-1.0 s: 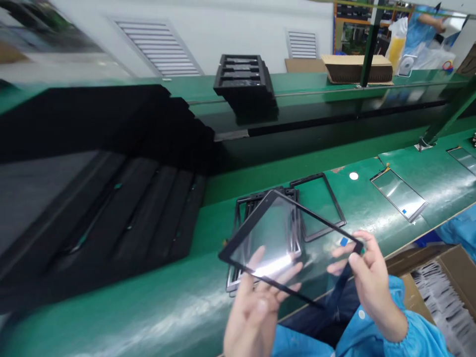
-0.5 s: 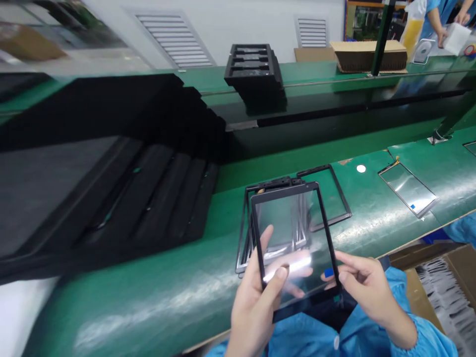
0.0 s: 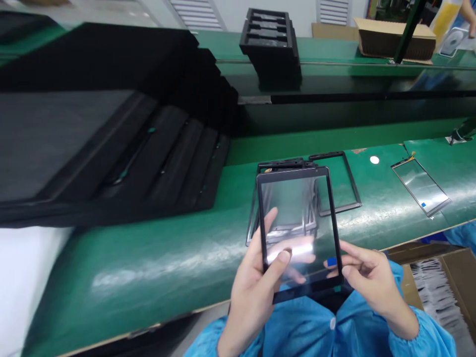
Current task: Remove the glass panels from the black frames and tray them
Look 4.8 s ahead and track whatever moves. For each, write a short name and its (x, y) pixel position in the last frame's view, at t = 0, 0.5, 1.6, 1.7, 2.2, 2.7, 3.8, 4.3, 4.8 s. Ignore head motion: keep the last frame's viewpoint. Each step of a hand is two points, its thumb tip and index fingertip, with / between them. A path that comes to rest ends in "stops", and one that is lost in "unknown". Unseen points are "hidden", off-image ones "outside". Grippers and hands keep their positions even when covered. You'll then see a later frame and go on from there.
glass panel in black frame: (299, 233) (289, 238) (301, 240) (300, 240) (320, 299) (322, 299) (323, 289) (326, 287) (325, 285)
left hand: (294, 244)/(269, 214) (283, 250)/(261, 217) (299, 253)/(280, 224) (287, 255)/(280, 236) (296, 271)/(288, 245) (295, 261)/(285, 242) (299, 262)/(284, 247) (302, 260)/(290, 258) (298, 262)/(290, 254)
right hand: (339, 271)/(332, 244) (329, 280)/(319, 235) (336, 258)/(327, 246) (346, 253)/(334, 245) (368, 258)/(359, 257) (386, 244)/(373, 255) (384, 241)/(380, 241) (381, 237)/(372, 240) (384, 236)/(376, 240)

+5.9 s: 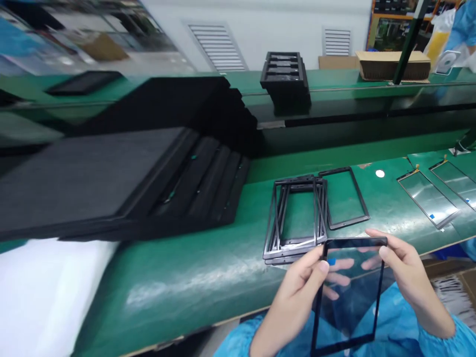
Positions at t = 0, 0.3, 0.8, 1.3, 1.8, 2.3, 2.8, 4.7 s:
glass panel in black frame: (350, 294) (349, 299) (348, 297) (357, 283) (351, 279) (355, 284) (357, 285) (71, 170)
left hand: (331, 255)/(341, 251) (326, 261)/(333, 255) (327, 265)/(328, 236) (324, 257)/(329, 255) (305, 250)/(309, 249) (341, 261)/(352, 251) (341, 279)/(333, 286) outside
right hand: (376, 244)/(365, 231) (373, 254)/(364, 239) (365, 259)/(354, 246) (398, 242)/(390, 230) (399, 250)/(394, 242) (384, 258)/(377, 251) (395, 248)/(386, 228) (392, 216)/(388, 211)

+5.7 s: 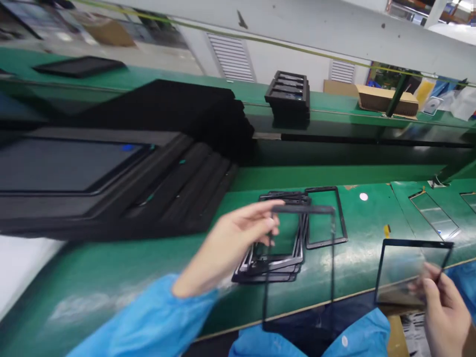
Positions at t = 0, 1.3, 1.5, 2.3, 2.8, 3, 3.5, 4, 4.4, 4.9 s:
glass panel with blue tab: (411, 274) (329, 307) (329, 308) (329, 296) (323, 290) (324, 290) (333, 308) (340, 325) (318, 292) (314, 299)
black plastic frame: (300, 270) (336, 286) (336, 287) (341, 290) (338, 289) (338, 289) (331, 315) (338, 328) (318, 296) (313, 304)
left hand: (281, 221)/(283, 205) (308, 260)/(311, 238) (309, 260)/(312, 239) (311, 265)/(315, 242) (309, 262)/(313, 239) (310, 262)/(313, 239) (305, 280)/(308, 260) (322, 294)/(337, 263) (293, 270)/(285, 253) (286, 275)/(275, 261)
right hand: (423, 278)/(425, 269) (351, 290)/(360, 262) (352, 290)/(361, 261) (356, 285)/(368, 258) (352, 284)/(362, 259) (352, 284)/(362, 258) (363, 262)/(357, 257) (335, 273)/(333, 267) (372, 263)/(361, 274) (369, 263)/(359, 274)

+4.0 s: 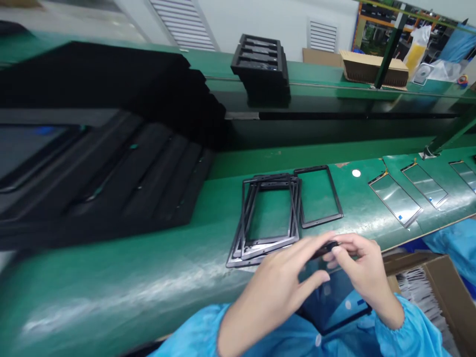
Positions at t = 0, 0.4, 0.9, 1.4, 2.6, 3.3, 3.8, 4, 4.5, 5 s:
glass panel with blue tab: (338, 295) (317, 270) (312, 278) (328, 280) (324, 289) (323, 276) (331, 279) (297, 286) outside outside
black plastic frame: (338, 295) (317, 270) (312, 278) (328, 280) (324, 289) (323, 276) (331, 279) (297, 286) outside outside
left hand: (320, 268)/(332, 238) (286, 250)/(277, 235) (279, 255)/(267, 244) (313, 258)/(323, 253) (312, 264)/(313, 237) (288, 248)/(290, 235) (316, 256)/(324, 247) (304, 274)/(312, 232) outside (104, 104)/(112, 99)
right hand: (331, 248)/(329, 242) (367, 234)/(357, 245) (364, 234)/(355, 246) (347, 253)/(342, 250) (340, 243)/(331, 261) (366, 245)/(361, 238) (356, 250)/(352, 247) (321, 256)/(313, 240) unknown

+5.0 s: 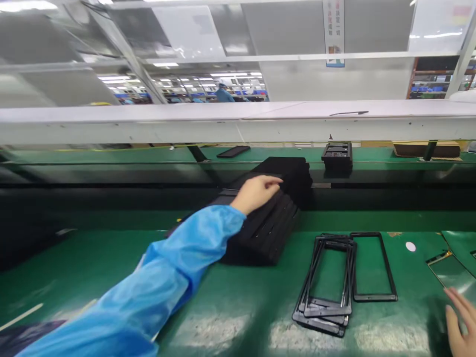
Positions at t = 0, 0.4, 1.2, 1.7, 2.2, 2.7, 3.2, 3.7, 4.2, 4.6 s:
glass panel with blue tab: (455, 281) (464, 328) (395, 338) (384, 326) (379, 307) (374, 305) (373, 302) (399, 325) (394, 330) (396, 314)
black plastic frame: (329, 277) (328, 273) (383, 346) (386, 346) (391, 355) outside outside outside outside outside
left hand: (282, 189)/(283, 186) (323, 242)/(323, 231) (361, 302)/(362, 278) (361, 302)/(360, 281) (361, 304)/(361, 283) (361, 304)/(361, 283) (362, 300)/(360, 280) (367, 326)/(367, 309) (379, 339)/(390, 307) (357, 306)/(348, 295)

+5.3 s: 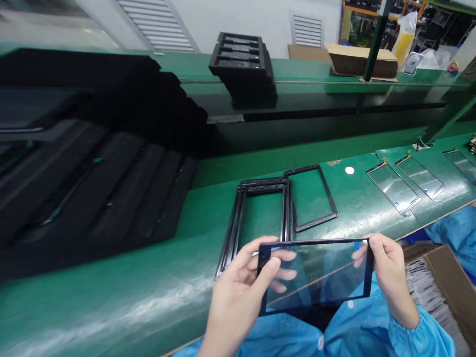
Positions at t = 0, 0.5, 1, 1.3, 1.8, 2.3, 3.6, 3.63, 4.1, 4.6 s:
glass panel with blue tab: (316, 276) (324, 281) (313, 298) (318, 306) (317, 278) (328, 282) outside outside outside outside
black plastic frame: (316, 276) (324, 281) (313, 298) (318, 306) (317, 278) (328, 282) outside outside outside outside
glass panel with blue tab: (393, 186) (393, 186) (393, 186) (393, 186) (393, 186) (393, 186) (393, 186) (393, 186) (387, 239) hidden
left hand: (280, 252)/(273, 242) (322, 257)/(333, 252) (303, 255)/(310, 253) (298, 261)/(308, 248) (284, 251)/(284, 239) (310, 256)/(322, 248) outside outside (233, 198)/(239, 192) (231, 192)/(236, 179)
right hand: (370, 235)/(358, 246) (349, 253)/(343, 244) (353, 234)/(336, 245) (356, 238)/(342, 262) (376, 231)/(360, 225) (354, 249)/(350, 244) (380, 195)/(379, 187) (380, 195)/(380, 186) (374, 248)/(374, 230) unknown

